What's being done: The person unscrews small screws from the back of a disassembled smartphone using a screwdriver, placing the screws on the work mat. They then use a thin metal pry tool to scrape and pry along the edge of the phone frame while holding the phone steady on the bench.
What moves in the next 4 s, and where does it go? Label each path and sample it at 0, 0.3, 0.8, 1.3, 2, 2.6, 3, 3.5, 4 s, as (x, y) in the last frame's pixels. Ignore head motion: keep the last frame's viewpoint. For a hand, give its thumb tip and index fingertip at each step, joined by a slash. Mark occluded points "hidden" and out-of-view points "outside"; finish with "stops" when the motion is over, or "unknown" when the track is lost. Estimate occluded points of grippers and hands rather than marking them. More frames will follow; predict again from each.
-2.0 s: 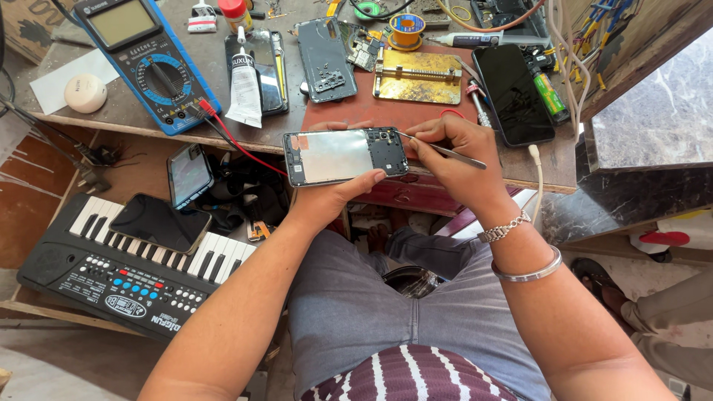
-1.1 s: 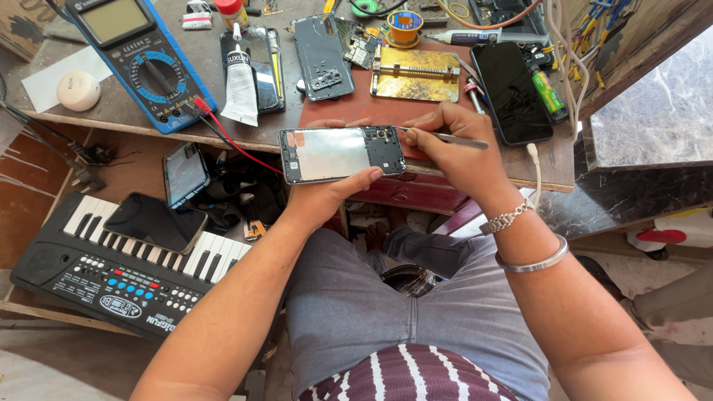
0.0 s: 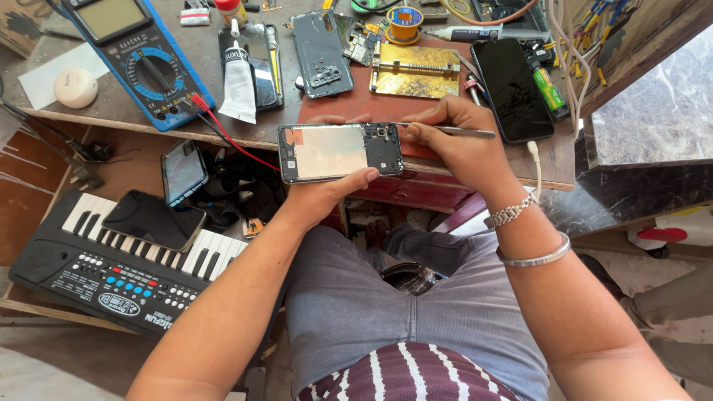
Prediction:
disassembled smartphone with exposed back: (340, 151) (340, 151) (329, 143) (341, 147) (360, 133) stops
thin metal tweezers: (448, 130) (445, 120) (469, 123) (485, 128) (446, 122) (465, 116) (477, 105) (474, 105) (478, 93)
left hand: (374, 174)/(346, 119) (370, 172)/(344, 123) (343, 141)/(328, 99) (345, 141)/(343, 107) (351, 148)/(361, 152) (376, 168)/(365, 150) (366, 160)/(380, 144) stops
right hand: (415, 127)/(419, 128) (412, 121)/(416, 123) (439, 109)/(442, 100) (481, 95)/(451, 95) (423, 115)/(418, 110) (435, 108)/(439, 94) (441, 109)/(443, 98) (438, 111)/(438, 109) (434, 105)/(436, 104)

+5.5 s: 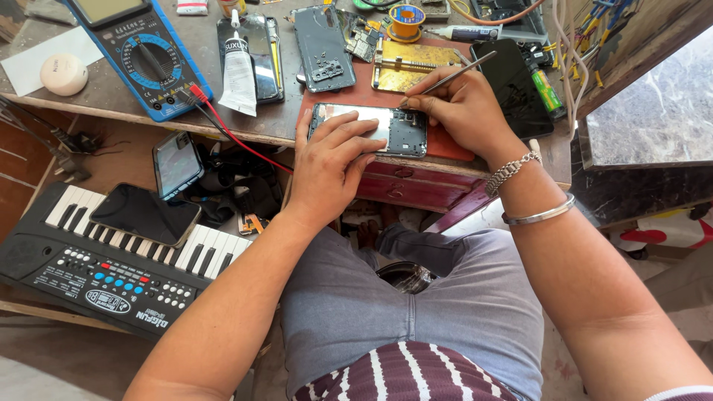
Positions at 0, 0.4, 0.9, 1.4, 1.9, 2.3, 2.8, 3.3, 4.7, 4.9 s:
thin metal tweezers: (450, 77) (461, 77) (478, 78) (493, 144) (469, 221) (470, 223) (498, 203) (488, 143) (472, 148) (471, 150)
left hand: (370, 157)/(380, 145) (370, 157)/(380, 145) (373, 158)/(380, 141) (387, 164)/(381, 136) (407, 217)/(399, 204) (408, 226)/(400, 219) (406, 222)/(391, 217) (400, 201)/(409, 196) (368, 159)/(379, 151) (370, 159)/(381, 151)
right hand: (412, 102)/(410, 96) (417, 92)/(417, 85) (429, 83)/(438, 67) (444, 141)/(454, 131) (422, 217)/(427, 212) (431, 229)/(435, 218) (465, 207)/(470, 197) (458, 135)/(456, 127) (446, 136)/(444, 136) (443, 142)/(445, 140)

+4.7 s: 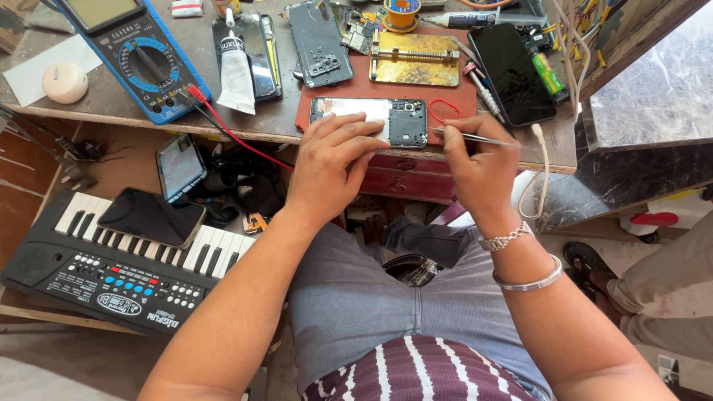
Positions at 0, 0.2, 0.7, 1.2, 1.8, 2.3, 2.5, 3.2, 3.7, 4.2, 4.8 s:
thin metal tweezers: (475, 137) (474, 139) (480, 140) (484, 145) (480, 157) (481, 162) (477, 166) (474, 166) (465, 155) (485, 145) (463, 171)
left hand: (370, 153)/(380, 145) (371, 153)/(382, 145) (373, 152)/(382, 145) (378, 152)/(386, 143) (376, 157)/(384, 146) (377, 157)/(383, 146) (376, 158)/(382, 147) (375, 156)/(382, 143) (376, 158)/(381, 144) (375, 158)/(382, 142) (402, 177)/(401, 160)
right hand: (447, 126)/(446, 126) (445, 132)/(446, 130) (447, 130)/(446, 130) (441, 139)/(442, 134) (439, 144)/(441, 139) (441, 153)/(443, 147) (437, 149)/(442, 144) (437, 144)/(440, 138) (432, 134)/(434, 130) (443, 132)/(453, 135) (419, 179)/(430, 164)

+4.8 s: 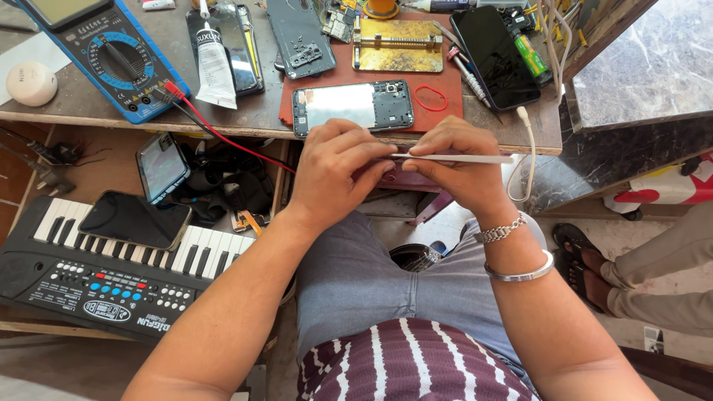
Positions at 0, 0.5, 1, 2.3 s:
thin metal tweezers: (451, 157) (458, 157) (467, 147) (464, 138)
left hand: (390, 166)/(389, 148) (394, 176)/(390, 173) (386, 173)/(383, 171) (364, 154)/(372, 129)
right hand: (408, 167)/(417, 152) (416, 174)/(423, 162) (438, 157)/(449, 155) (426, 130)/(437, 128)

